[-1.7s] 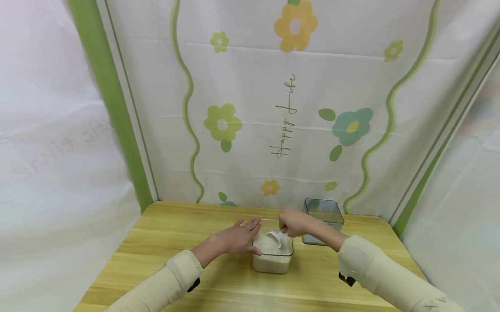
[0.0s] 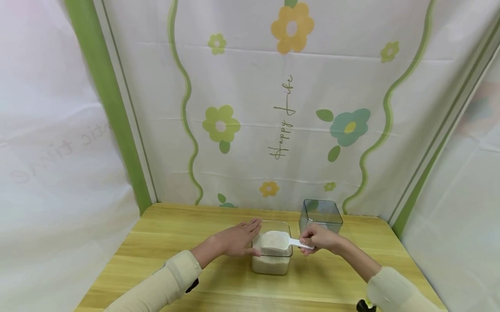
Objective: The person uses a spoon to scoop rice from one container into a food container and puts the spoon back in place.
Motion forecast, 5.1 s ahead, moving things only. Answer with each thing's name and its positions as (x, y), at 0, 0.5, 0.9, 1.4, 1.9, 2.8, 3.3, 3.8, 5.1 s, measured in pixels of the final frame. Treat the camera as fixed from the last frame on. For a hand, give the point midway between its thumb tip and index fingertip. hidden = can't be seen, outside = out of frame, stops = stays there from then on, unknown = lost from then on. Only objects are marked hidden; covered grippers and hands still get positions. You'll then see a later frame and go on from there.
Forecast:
white plastic scoop: (283, 241) (288, 235) (297, 228) (314, 219) (330, 211) (335, 208) (333, 207) (333, 208) (322, 204)
right hand: (301, 248) (307, 246) (316, 241) (332, 233) (348, 225) (353, 219) (351, 219) (351, 218) (342, 213)

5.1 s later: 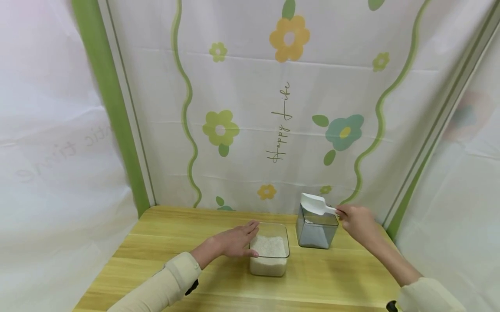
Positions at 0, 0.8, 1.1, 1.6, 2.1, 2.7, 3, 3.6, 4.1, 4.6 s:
white plastic scoop: (318, 205) (279, 227) (273, 229) (265, 229) (265, 233) (272, 240) (273, 242) (273, 243) (275, 243) (280, 238)
right hand: (337, 214) (297, 228) (292, 229) (278, 230) (273, 231) (284, 234) (285, 241) (286, 246) (291, 248) (296, 245)

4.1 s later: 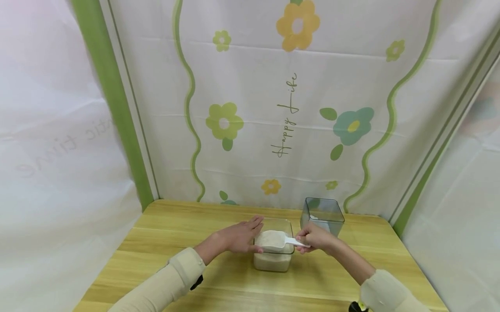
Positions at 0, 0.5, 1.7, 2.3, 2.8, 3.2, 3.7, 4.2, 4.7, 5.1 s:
white plastic scoop: (280, 240) (284, 235) (304, 222) (321, 214) (332, 209) (334, 207) stops
right hand: (296, 246) (302, 242) (322, 233) (340, 228) (352, 222) (355, 218) (352, 216) (351, 216) (352, 213) (356, 210)

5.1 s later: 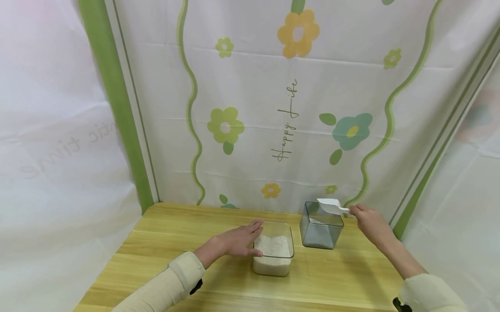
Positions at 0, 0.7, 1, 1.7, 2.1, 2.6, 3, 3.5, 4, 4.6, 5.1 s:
white plastic scoop: (334, 207) (319, 205) (308, 211) (280, 228) (275, 232) (275, 236) (280, 239) stops
right hand: (355, 214) (339, 213) (325, 221) (300, 232) (288, 234) (282, 231) (289, 237) (292, 244) (290, 244) (294, 245) (299, 248)

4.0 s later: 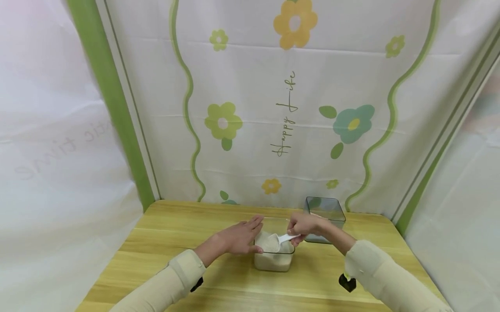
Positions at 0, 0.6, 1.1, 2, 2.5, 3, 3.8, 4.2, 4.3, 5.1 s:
white plastic scoop: (279, 240) (277, 238) (280, 238) (293, 229) (304, 222) (323, 213) (339, 205) stops
right hand: (290, 241) (294, 242) (300, 245) (312, 239) (324, 234) (342, 226) (358, 218) (360, 214) (359, 213) (356, 212)

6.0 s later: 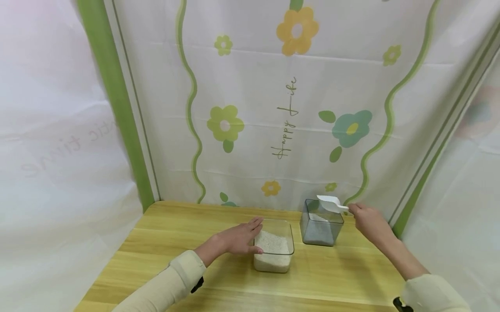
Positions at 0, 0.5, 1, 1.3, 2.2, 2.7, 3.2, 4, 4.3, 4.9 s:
white plastic scoop: (333, 205) (313, 207) (294, 222) (283, 230) (268, 225) (266, 229) (271, 235) (275, 239) stops
right hand: (354, 213) (334, 216) (312, 225) (299, 230) (281, 224) (277, 229) (281, 237) (285, 234) (287, 237) (289, 239)

